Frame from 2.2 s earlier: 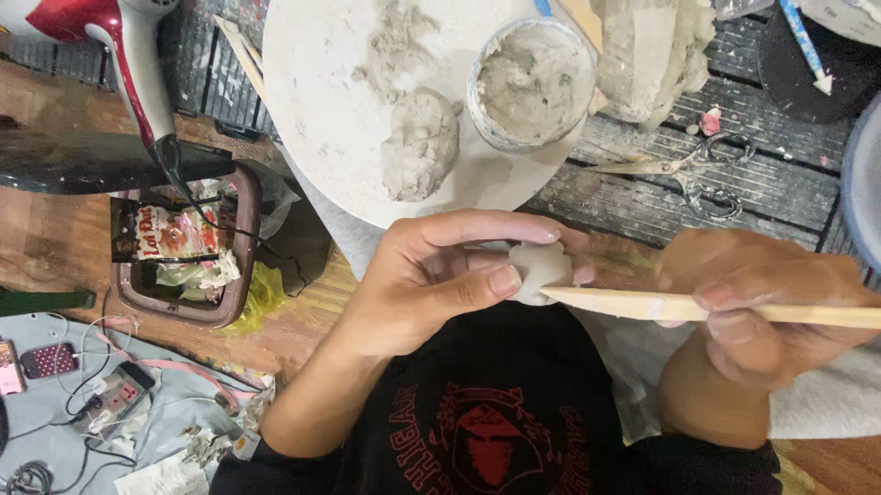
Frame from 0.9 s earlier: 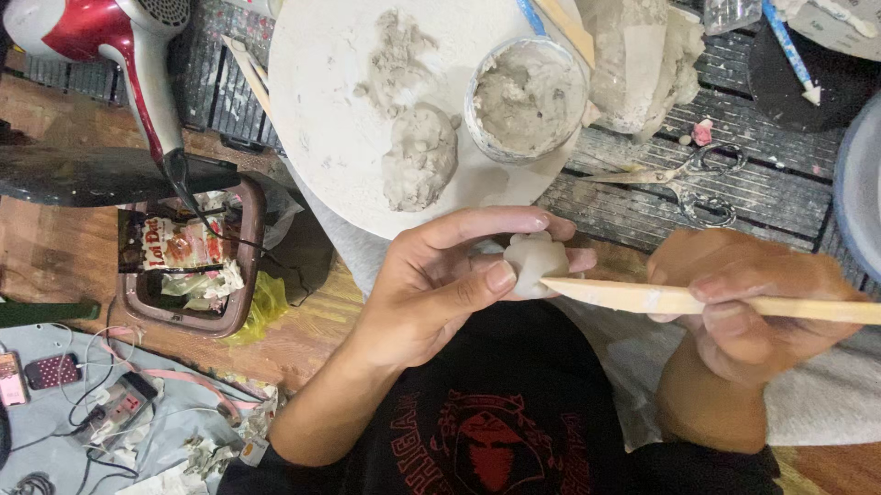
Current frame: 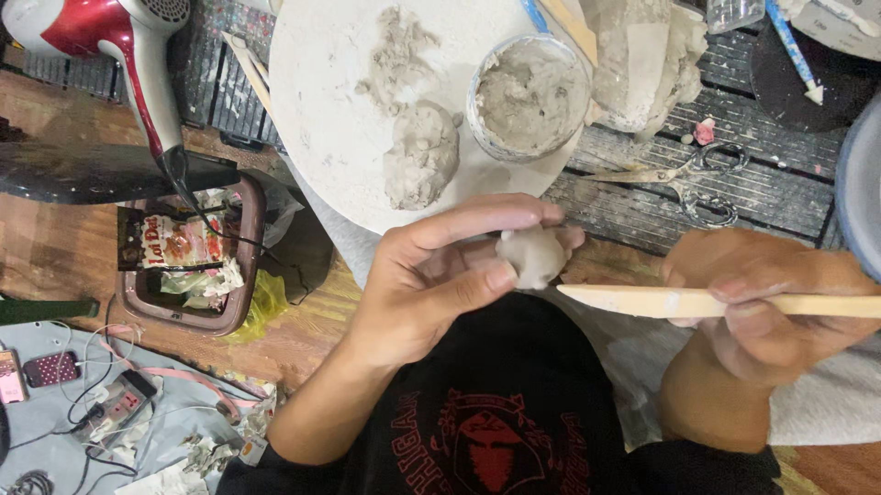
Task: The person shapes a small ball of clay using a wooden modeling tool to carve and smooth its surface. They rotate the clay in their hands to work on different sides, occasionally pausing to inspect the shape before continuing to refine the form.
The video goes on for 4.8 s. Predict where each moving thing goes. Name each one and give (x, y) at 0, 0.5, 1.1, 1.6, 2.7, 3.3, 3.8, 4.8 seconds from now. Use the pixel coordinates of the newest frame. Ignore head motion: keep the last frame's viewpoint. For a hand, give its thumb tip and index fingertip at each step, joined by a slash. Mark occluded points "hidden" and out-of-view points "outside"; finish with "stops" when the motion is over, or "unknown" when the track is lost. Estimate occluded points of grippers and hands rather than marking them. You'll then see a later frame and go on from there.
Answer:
small sculpted clay ball: (531, 256) (538, 234) (540, 256) (539, 261) (543, 271) (544, 273) (543, 252) (547, 258)
wooden modeling knife: (727, 302) (733, 282) (707, 318) (714, 313) (729, 317) (717, 322) (730, 323) (716, 318)
left hand: (505, 267)/(529, 221) (492, 234)/(533, 186) (520, 298)/(517, 255) (521, 304)/(513, 264) (521, 313)/(525, 261) (525, 311)/(529, 261) (518, 285)/(520, 225) (528, 298)/(523, 214)
right hand: (744, 304)/(732, 284) (753, 301)/(774, 266) (722, 315)/(709, 295) (731, 312)/(709, 293) (744, 328)/(728, 305) (726, 325)/(715, 307) (718, 331)/(725, 321) (710, 320)/(718, 303)

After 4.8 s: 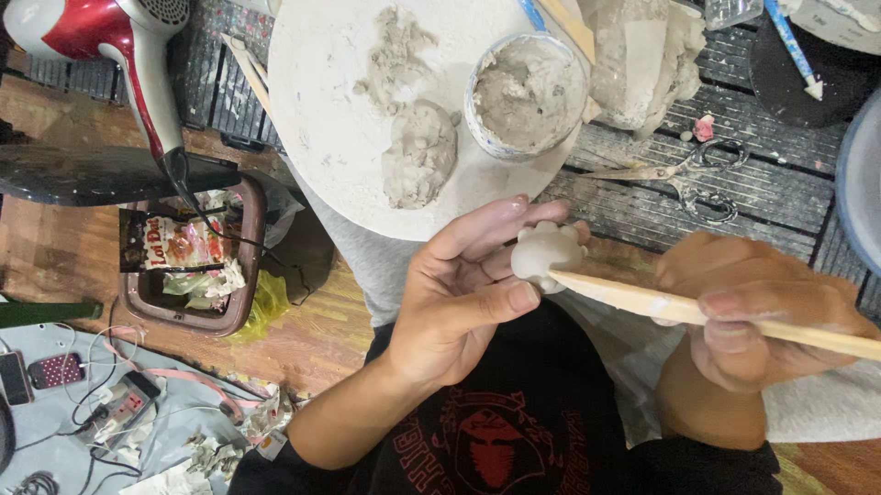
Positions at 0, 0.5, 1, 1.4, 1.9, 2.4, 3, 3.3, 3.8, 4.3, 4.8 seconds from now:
small sculpted clay ball: (546, 256) (541, 264) (539, 260) (533, 239) (535, 237) (535, 242) (538, 241) (530, 229) (523, 216) (523, 220) (529, 231)
wooden modeling knife: (716, 315) (717, 317) (715, 315) (723, 322) (698, 302) (701, 303) (718, 289) (721, 293) (694, 293) stops
left hand: (527, 296)/(521, 212) (543, 312)/(525, 222) (541, 314)/(532, 234) (529, 286)/(524, 207) (532, 286)/(523, 207) (544, 289)/(520, 215) (538, 288)/(525, 198) (491, 232)/(509, 170) (489, 230)/(510, 184) (491, 237)/(505, 199) (497, 254)/(509, 215)
right hand: (709, 316)/(717, 299) (710, 325)/(713, 295) (713, 317)/(707, 293) (720, 342)/(699, 299) (699, 312)/(694, 285) (704, 311)/(702, 289) (719, 285)/(731, 270) (725, 298)/(735, 275) (701, 292)/(705, 269) (698, 288)/(703, 261) (714, 296)/(719, 270)

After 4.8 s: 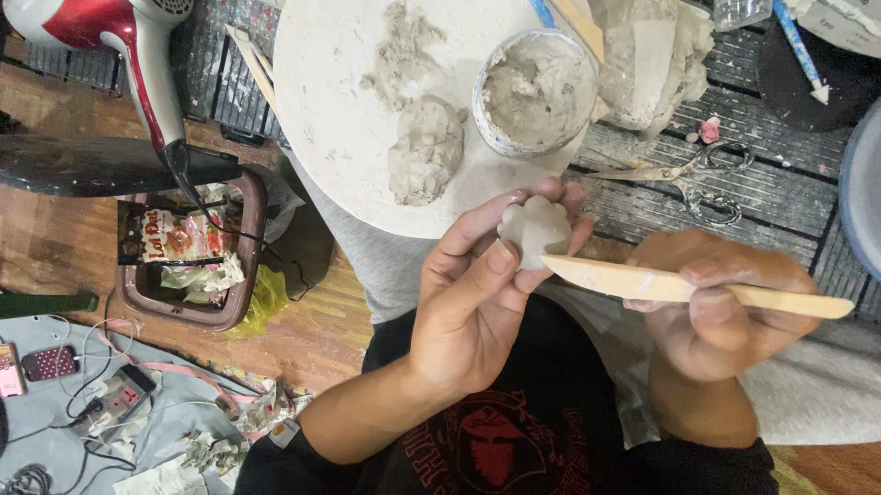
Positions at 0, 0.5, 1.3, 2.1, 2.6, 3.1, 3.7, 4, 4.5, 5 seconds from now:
small sculpted clay ball: (535, 230) (538, 237) (546, 249) (542, 223) (546, 229) (543, 226) (542, 239) (547, 247) (533, 233) (534, 239)
wooden modeling knife: (695, 289) (706, 291) (725, 287) (700, 297) (703, 293) (720, 274) (682, 343) (689, 360) (664, 346) (664, 337)
left hand: (504, 252)/(516, 213) (508, 258)/(518, 215) (519, 267)/(532, 220) (507, 225)/(533, 175) (509, 234)/(539, 192) (500, 216)/(545, 182) (491, 231)/(549, 192) (499, 239)/(554, 209) (504, 251)/(521, 174) (506, 270)/(518, 195)
right hand: (719, 298)/(724, 272) (718, 291)/(711, 266) (741, 289)/(736, 268) (699, 301)/(711, 280) (709, 299)/(722, 273) (734, 286)/(748, 255) (690, 359)/(695, 326) (703, 371)/(699, 330) (682, 366)/(688, 333) (682, 356)/(690, 323)

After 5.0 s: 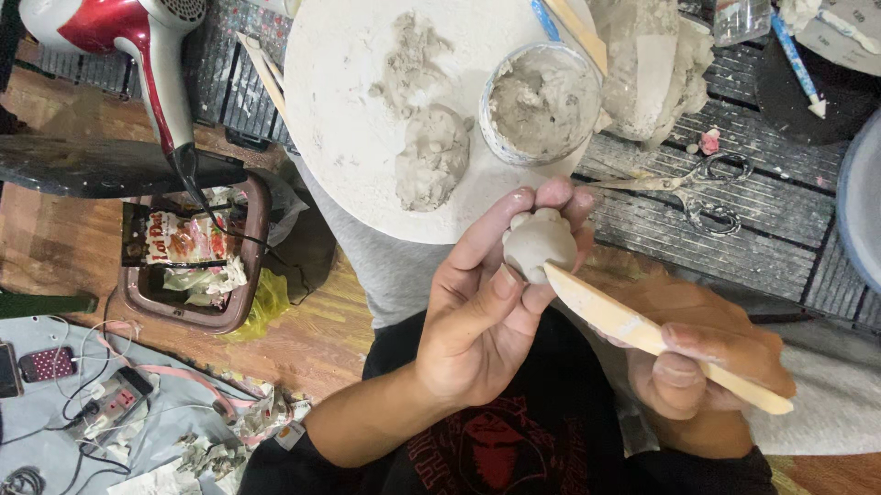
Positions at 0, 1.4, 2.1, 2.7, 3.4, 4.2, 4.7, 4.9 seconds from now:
small sculpted clay ball: (538, 246) (538, 250) (544, 260) (549, 250) (539, 194) (543, 198) stops
wooden modeling knife: (665, 344) (652, 354) (674, 347) (696, 320) (712, 239) (688, 238) (686, 230) (692, 222)
left hand: (510, 275)/(523, 202) (513, 284)/(514, 215) (516, 295)/(524, 222) (523, 279)/(528, 210) (526, 216)/(533, 154) (518, 211)/(536, 157) (524, 212)/(537, 161) (525, 209)/(536, 157)
right hand: (683, 363)/(690, 331) (667, 377)/(666, 341) (690, 365)/(677, 336) (706, 338)/(695, 312) (726, 248)/(704, 223) (702, 243)/(681, 228) (701, 232)/(678, 219) (706, 231)/(697, 209)

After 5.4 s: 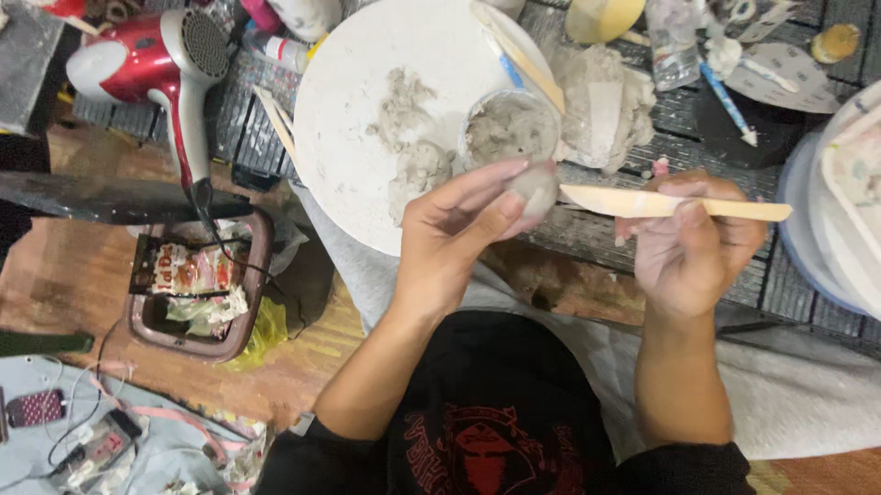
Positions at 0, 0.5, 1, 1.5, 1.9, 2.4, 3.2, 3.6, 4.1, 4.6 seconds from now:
small sculpted clay ball: (533, 191) (625, 149) (635, 209) (622, 202) (628, 213) (621, 237) (616, 252) (609, 255) (500, 291) (474, 300)
wooden modeling knife: (674, 206) (781, 227) (773, 285) (766, 277) (754, 273) (793, 258) (795, 289) (813, 272) (793, 262) (757, 249)
left hand: (512, 203)/(521, 163) (619, 190)/(632, 108) (644, 258)/(637, 184) (629, 251)/(621, 180) (624, 261)/(631, 176) (597, 262)/(627, 201) (591, 253)/(640, 205) (587, 231)/(647, 220) (473, 277)/(539, 281) (457, 272)/(514, 305)
right hand: (695, 209)/(672, 201) (808, 238)/(777, 219) (797, 296)/(773, 275) (793, 286)/(771, 277) (777, 279)/(762, 267) (825, 261)/(798, 251) (812, 290)/(794, 283) (837, 270)/(815, 260) (832, 260)/(815, 255) (785, 254)/(769, 251)

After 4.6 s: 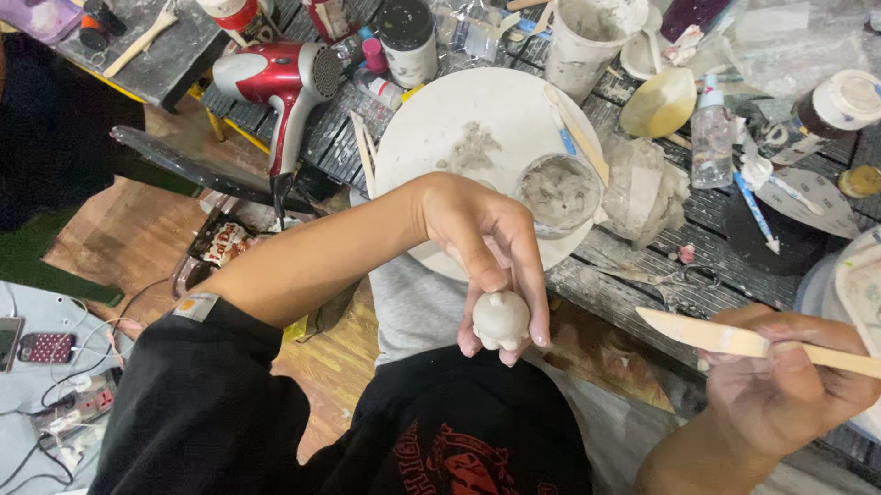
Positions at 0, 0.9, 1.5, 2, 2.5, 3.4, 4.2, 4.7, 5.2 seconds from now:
small sculpted clay ball: (501, 319) (426, 185) (419, 152) (424, 140) (424, 151) stops
wooden modeling knife: (764, 345) (592, 277) (554, 285) (539, 270) (539, 257) hidden (528, 241) stops
tiny pinch of clay: hidden hidden hidden hidden hidden hidden (512, 259) (532, 288) (553, 317)
left hand: (495, 288)/(535, 332) (412, 179)/(462, 166) (405, 187)/(440, 140) (427, 165)/(424, 113) (423, 183)/(428, 136) (404, 229)/(391, 210) (501, 275)/(507, 237) (533, 288)/(547, 267) (545, 322)/(557, 276)
right hand: (790, 354)/(776, 350) (597, 287)/(593, 271) (549, 307)/(551, 285) (526, 300)/(526, 268) (533, 303)/(537, 279) (466, 208)/(498, 198) (524, 261)/(526, 248) (552, 297)/(535, 275) (560, 314)/(563, 301)

